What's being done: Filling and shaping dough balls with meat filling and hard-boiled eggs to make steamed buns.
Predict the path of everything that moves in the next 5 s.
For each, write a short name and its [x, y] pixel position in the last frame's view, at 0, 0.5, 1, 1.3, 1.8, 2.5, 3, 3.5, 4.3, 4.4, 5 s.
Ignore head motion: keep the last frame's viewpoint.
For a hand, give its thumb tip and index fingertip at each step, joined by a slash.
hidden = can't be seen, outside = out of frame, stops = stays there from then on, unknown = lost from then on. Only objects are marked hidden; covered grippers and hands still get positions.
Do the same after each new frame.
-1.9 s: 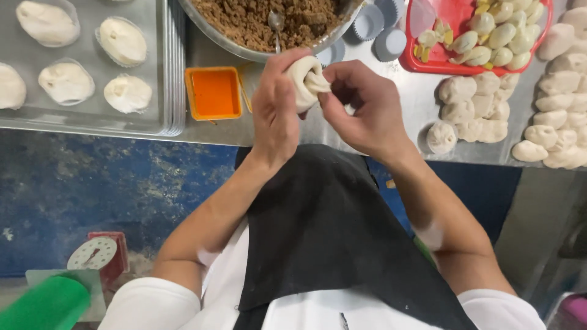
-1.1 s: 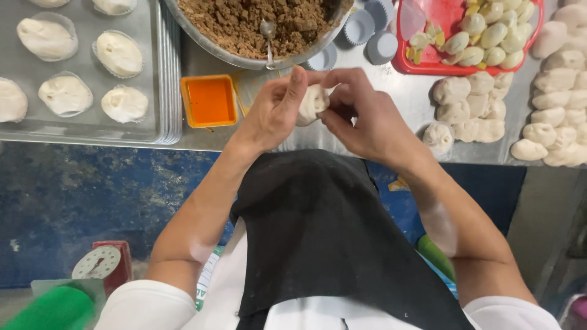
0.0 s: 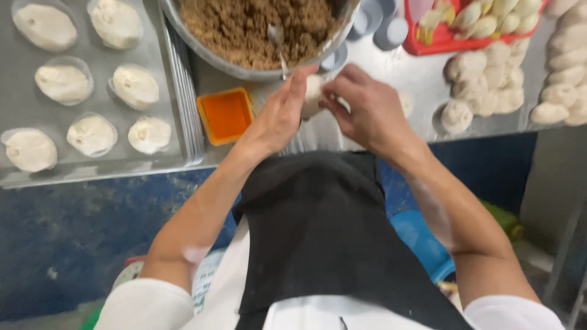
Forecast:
pleated white filled bun: [312, 94] [349, 101] [483, 118] [473, 122] [486, 104] [420, 81] [436, 83] [381, 67] outside outside outside
pleated white filled bun: [404, 104] [404, 104] [404, 104] [404, 104] [404, 104] [407, 105] [397, 104] [243, 119] [3, 91] [5, 92] [13, 98]
translucent white paper liner: [419, 7] [419, 7] [424, 2] [427, 2] [428, 81] [421, 88] [433, 90] [372, 77] outside outside outside
left hand: [294, 77]/[316, 68] [341, 82]/[359, 83] [431, 11]/[425, 21] outside/[422, 2] [419, 62]/[411, 81] [430, 122]/[419, 116] [415, 111]/[404, 116] [214, 120]/[243, 123] [17, 100]/[17, 95] [16, 102]/[15, 96] [1, 96]/outside
right hand: [324, 102]/[325, 93] [370, 124]/[382, 91] [502, 121]/[505, 101] [500, 129]/[495, 112] [495, 107]/[511, 92] [425, 95]/[433, 70] [438, 88]/[434, 75] [381, 79]/[378, 55] outside outside [171, 95]/[171, 74]

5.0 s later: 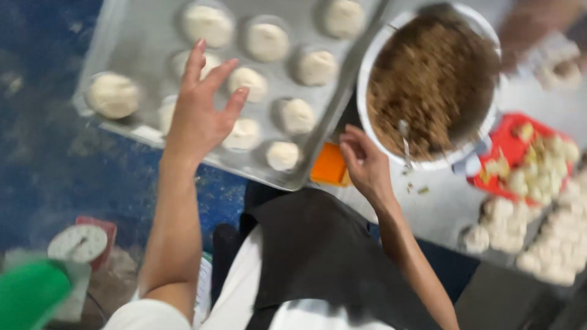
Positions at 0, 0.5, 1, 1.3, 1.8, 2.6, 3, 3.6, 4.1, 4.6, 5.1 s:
small pleated bun in paper liner: [476, 239] [476, 239] [482, 239] [466, 220] stops
white dough piece for a bun: [501, 239] [501, 239] [501, 239] [500, 238] [474, 246] [389, 197] [396, 178] [397, 168] [379, 179] [351, 161] [353, 135]
metal spoon: [405, 138] [405, 138] [405, 138] [405, 138] [405, 138] [405, 138] [405, 138] [405, 138] [404, 140] [412, 102] [374, 97]
left hand: [248, 94]/[238, 65] [404, 172]/[417, 148] [454, 218]/[459, 198] [480, 228]/[484, 209] [449, 228]/[448, 207] [382, 142]/[430, 124] [381, 131]/[432, 116] [405, 175]/[408, 168] [377, 169]/[385, 164] [358, 162]/[357, 149] [360, 138]/[360, 126]
right hand: [343, 145]/[347, 127] [414, 213]/[420, 204] [473, 229]/[481, 232] [488, 232]/[510, 241] [482, 250]/[484, 246] [415, 170]/[446, 145] [417, 179]/[469, 140] [468, 185]/[466, 174] [423, 142]/[423, 136] [433, 121]/[433, 118] [393, 106]/[387, 101]

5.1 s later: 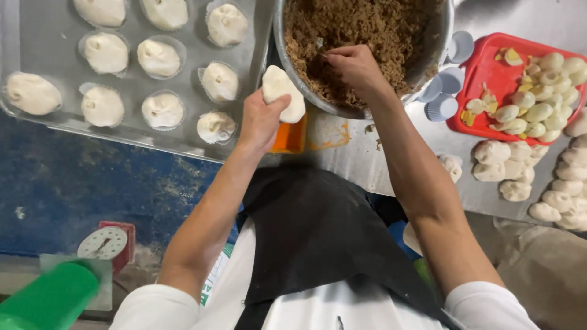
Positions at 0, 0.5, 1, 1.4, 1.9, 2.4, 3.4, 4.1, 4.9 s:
white dough piece for a bun: [283, 94] [332, 60] [283, 69] [298, 88] [347, 68] [338, 84] [341, 89] [333, 88] [332, 95]
metal spoon: [323, 52] [339, 57] [341, 48] [334, 58] [366, 65] [359, 82] [380, 92] [372, 90] [372, 90]
left hand: [289, 96]/[289, 84] [311, 46]/[330, 43] [274, 54]/[284, 48] [300, 81]/[301, 68] [344, 58]/[351, 52] [345, 82]/[344, 64] [347, 84]/[347, 69] [337, 87]/[338, 72] [337, 95]/[337, 78]
right hand: [331, 56]/[327, 52] [356, 83]/[350, 67] [353, 57]/[348, 49] [354, 66]/[346, 63] [375, 103]/[377, 81] [383, 116]/[384, 95] [388, 131]/[390, 110] [427, 123]/[430, 108] [492, 117]/[490, 113]

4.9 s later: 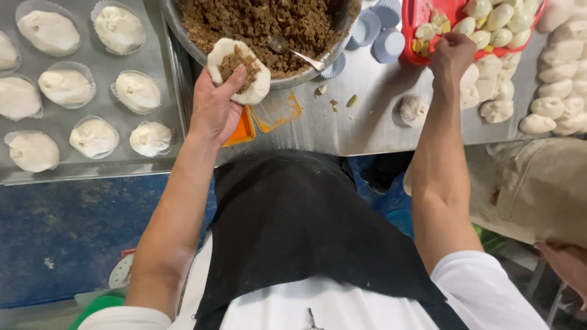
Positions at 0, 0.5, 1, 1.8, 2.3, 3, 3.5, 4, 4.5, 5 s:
white dough piece for a bun: [238, 72] [235, 78] [253, 84] [299, 92] [286, 89] [288, 100] [274, 83] [288, 99] [300, 106] [306, 120]
hard-boiled egg pieces: [426, 32] [426, 32] [424, 29] [306, 98] [284, 96] [263, 110] [266, 94] [276, 109] [294, 114] hidden
left hand: [241, 70]/[237, 52] [238, 77]/[233, 59] [258, 83]/[253, 65] [294, 85]/[304, 75] [295, 89]/[290, 71] [294, 112]/[289, 77] [286, 96]/[271, 63] [297, 113]/[292, 76] [301, 117]/[310, 84] [309, 118]/[322, 97]
right hand: [444, 39]/[440, 35] [429, 44]/[429, 28] [425, 49]/[426, 36] [314, 103]/[317, 85] [308, 107]/[312, 92] [302, 98]/[304, 87] [305, 103]/[313, 95] [313, 108]/[320, 84] [319, 113]/[324, 90] [322, 123]/[329, 109]

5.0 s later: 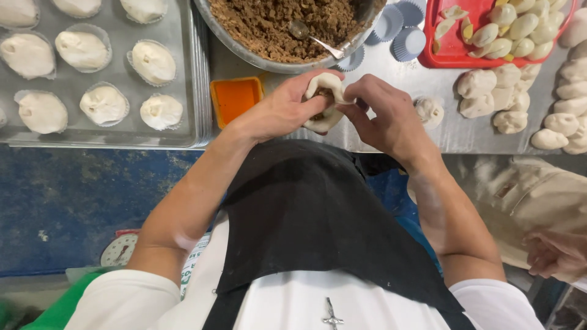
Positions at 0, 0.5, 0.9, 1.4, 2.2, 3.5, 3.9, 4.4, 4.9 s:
white dough piece for a bun: [324, 103] [324, 95] [321, 79] [326, 70] [308, 68] [314, 69] [312, 74] [314, 95] [359, 114]
left hand: [327, 101]/[342, 81] [327, 94]/[327, 48] [318, 79]/[327, 53] [311, 63]/[322, 47] [280, 58]/[313, 43] [288, 46]/[329, 42] [292, 53]/[307, 20] [303, 69]/[317, 72] [347, 78]/[359, 78]
right hand: [340, 106]/[349, 92] [336, 98]/[343, 86] [330, 91]/[340, 79] [330, 85]/[341, 59] [324, 77]/[334, 55] [328, 76]/[339, 54] [324, 82]/[329, 68] [323, 109]/[325, 100] [353, 128]/[369, 97]

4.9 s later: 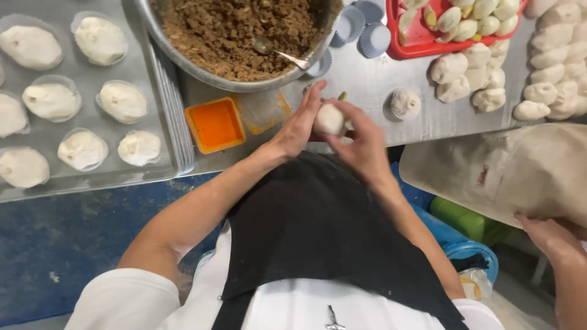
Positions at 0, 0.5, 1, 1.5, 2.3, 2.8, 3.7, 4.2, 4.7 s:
white dough piece for a bun: [329, 120] [402, 103] [415, 100] [405, 76] [407, 65] [448, 91] [365, 142] [362, 137] [369, 142]
pale blue-white paper liner: [348, 24] [348, 24] [381, 37] [358, 71] [370, 66] [378, 51] [355, 133] [361, 141] [347, 144]
left hand: [310, 89]/[325, 83] [364, 88]/[351, 88] [379, 54]/[368, 53] [349, 44]/[349, 53] [359, 47]/[355, 43] [379, 74]/[372, 50] [347, 158]/[361, 137] [342, 164]/[354, 152] [363, 174]/[364, 158]
right hand: [325, 135]/[335, 102] [411, 106]/[406, 90] [421, 108]/[419, 93] [392, 84]/[413, 62] [417, 68]/[410, 59] [453, 96]/[453, 86] [360, 148]/[370, 132] [357, 146]/[369, 129] [400, 124]/[426, 103]

